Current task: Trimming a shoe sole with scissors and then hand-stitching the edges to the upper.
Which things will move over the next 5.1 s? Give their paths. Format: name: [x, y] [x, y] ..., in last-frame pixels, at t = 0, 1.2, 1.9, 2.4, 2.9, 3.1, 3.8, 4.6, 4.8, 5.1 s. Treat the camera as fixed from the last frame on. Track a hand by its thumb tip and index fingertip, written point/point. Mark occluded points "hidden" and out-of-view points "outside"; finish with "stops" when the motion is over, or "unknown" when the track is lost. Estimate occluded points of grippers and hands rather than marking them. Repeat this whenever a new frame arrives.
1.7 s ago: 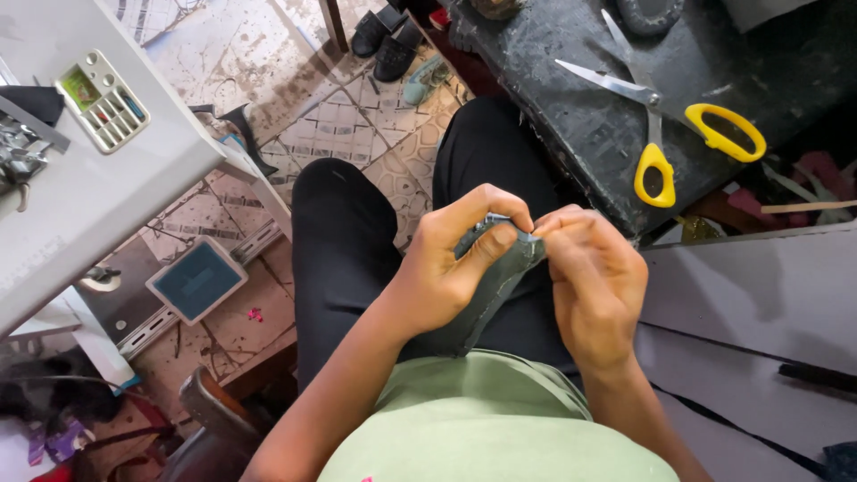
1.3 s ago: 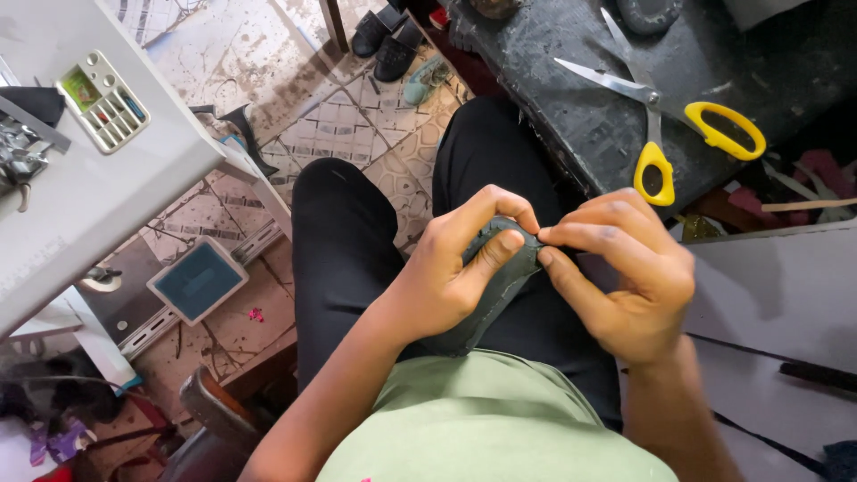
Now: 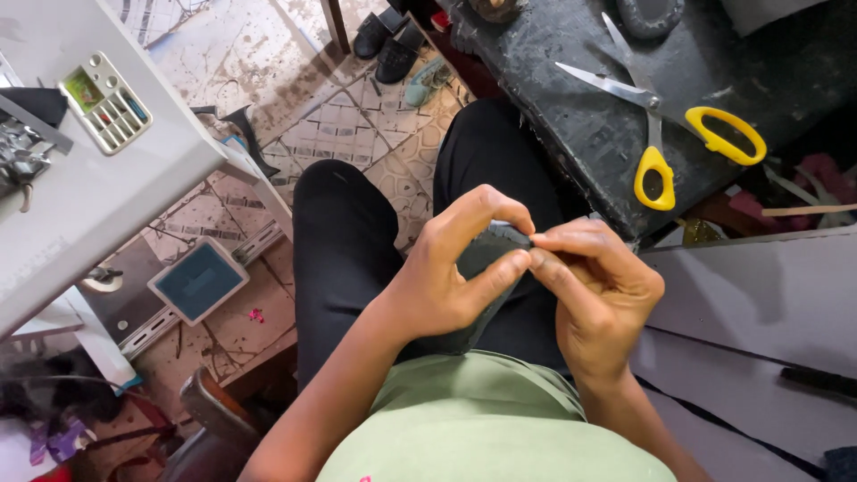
left hand: [523, 254]/[522, 227] [531, 270]/[528, 241] [521, 257]/[520, 238] [522, 255]/[522, 236] [524, 256]/[522, 232] [524, 251]/[520, 229] [531, 243]/[534, 228] [519, 228]/[528, 219] [516, 231]/[511, 240] [517, 222]/[492, 238]
right hand: [536, 257]/[540, 241] [532, 254]/[541, 246] [560, 244]/[556, 231] [559, 253]/[551, 254] [541, 253]/[545, 245] [536, 248]/[546, 246] [549, 246]/[550, 235] [617, 206]/[580, 218] [562, 213]/[542, 242] [535, 224]/[536, 244]

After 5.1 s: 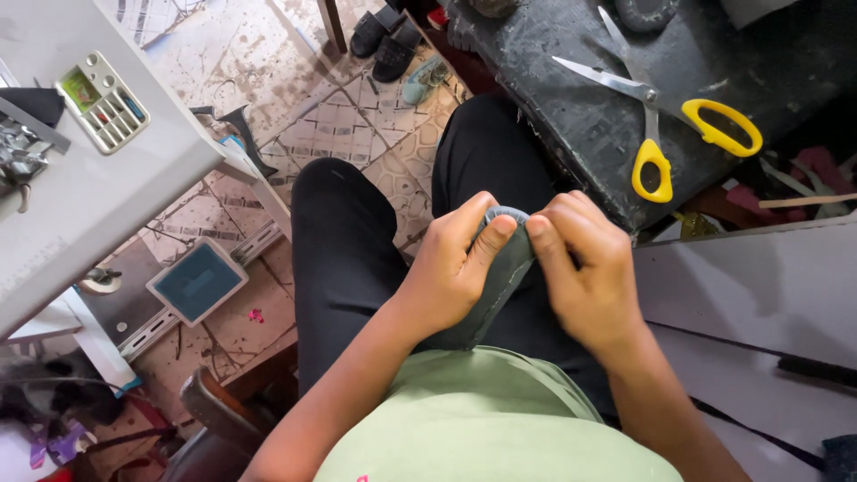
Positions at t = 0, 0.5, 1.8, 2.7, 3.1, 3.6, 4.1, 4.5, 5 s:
dark grey fabric-covered shoe sole: [487, 287] [485, 282] [486, 281] [488, 284] [478, 291] [474, 288] [473, 295] [464, 300] [472, 302]
left hand: [512, 219]/[487, 235] [505, 212]/[493, 229] [505, 216]/[490, 229] [511, 231]/[489, 237] [496, 230]/[481, 251] [496, 223]/[479, 242] [505, 242]/[481, 249] [520, 278]/[512, 262] [525, 281]/[519, 265]
right hand: [530, 220]/[532, 241] [521, 245]/[533, 226] [539, 231]/[546, 219] [537, 254]/[548, 254] [543, 264]/[539, 271] [581, 251]/[538, 265] [533, 270]/[546, 266] [536, 275]/[545, 279] [538, 281]/[550, 283]

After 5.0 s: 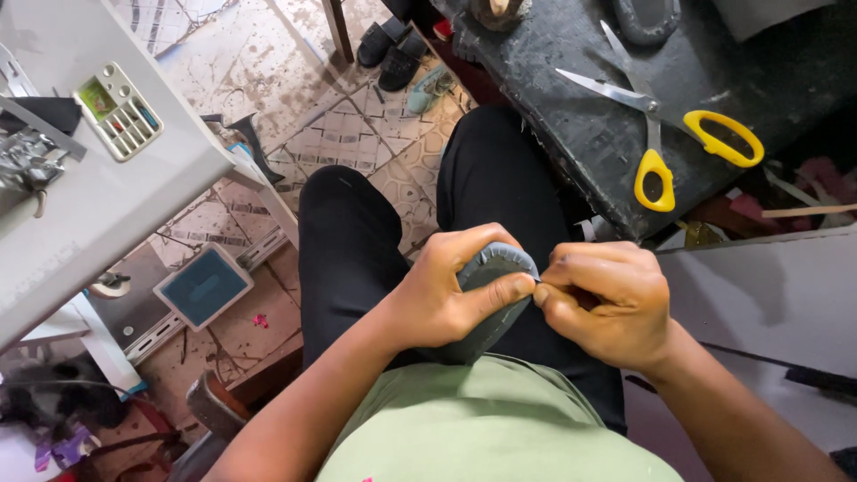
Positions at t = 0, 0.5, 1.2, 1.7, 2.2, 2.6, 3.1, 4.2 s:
dark grey fabric-covered shoe sole: [477, 308] [462, 288] [471, 292] [476, 296] [458, 284] stops
left hand: [530, 287]/[523, 271] [514, 242]/[503, 233] [512, 254]/[503, 246] [520, 252]/[509, 244] [492, 216]/[486, 220] [484, 208]/[485, 221] [491, 217]/[492, 228] [487, 221]/[477, 228]
right hand: [543, 287]/[554, 289] [575, 264]/[562, 280] [526, 262]/[541, 276] [521, 276]/[545, 280] [486, 351]/[518, 349] [527, 227]/[500, 247] [525, 235]/[498, 243] [541, 258]/[529, 267]

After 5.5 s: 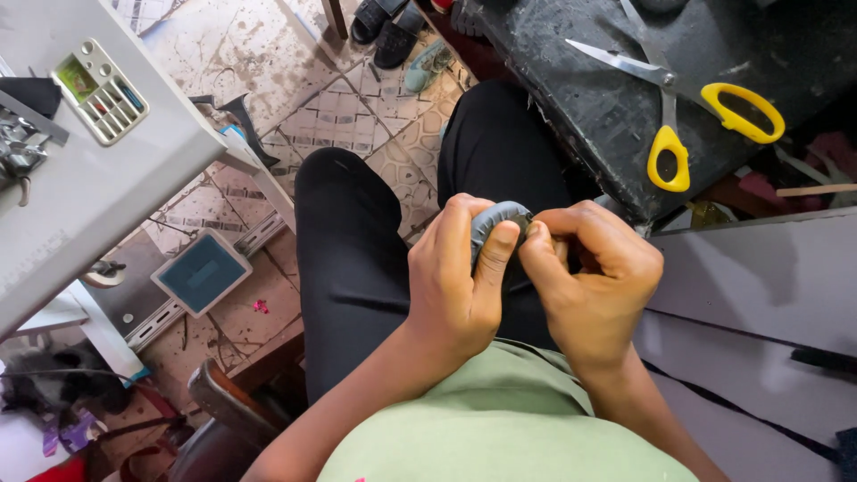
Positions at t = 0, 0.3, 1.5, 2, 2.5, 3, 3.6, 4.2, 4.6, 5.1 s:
dark grey fabric-covered shoe sole: [487, 268] [488, 265] [490, 270] [485, 270] [491, 281] [470, 271] [488, 279] [468, 258] [504, 240] [501, 247]
left hand: [512, 223]/[499, 220] [501, 214]/[493, 213] [508, 214]/[497, 217] [512, 193]/[509, 205] [544, 201]/[528, 210] [521, 175]/[528, 195] [547, 191]/[549, 209] [516, 158]/[507, 173] [546, 167]/[523, 172] [581, 210]/[554, 209]
right hand: [535, 224]/[537, 230] [544, 228]/[534, 230] [543, 227]/[549, 223] [544, 229]/[548, 210] [570, 236]/[565, 206] [619, 277]/[620, 261] [571, 247]/[568, 229] [692, 249]/[688, 239] [559, 203]/[562, 232] [568, 225]/[559, 250]

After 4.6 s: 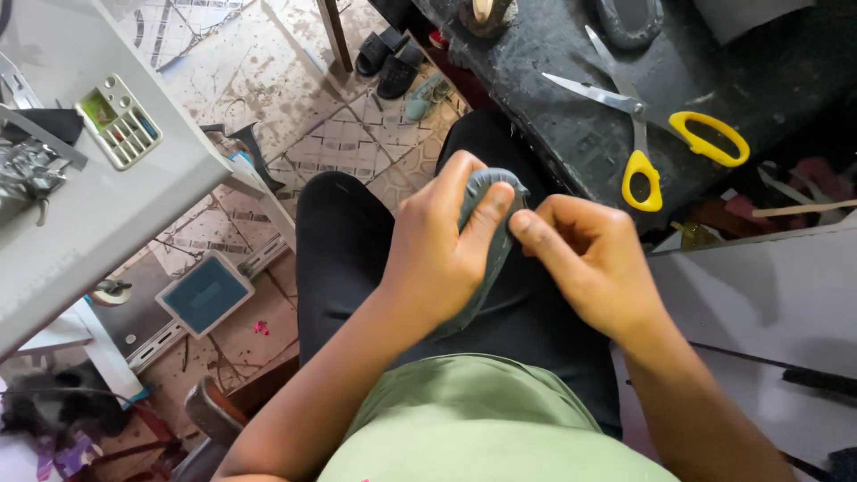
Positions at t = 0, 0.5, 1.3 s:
dark grey fabric-covered shoe sole: [474, 254] [469, 260] [457, 264]
left hand: [506, 186]/[488, 191] [535, 226]/[512, 224] [491, 181]/[472, 189]
right hand: [526, 219]/[531, 247] [535, 240]/[527, 264] [559, 196]/[546, 211]

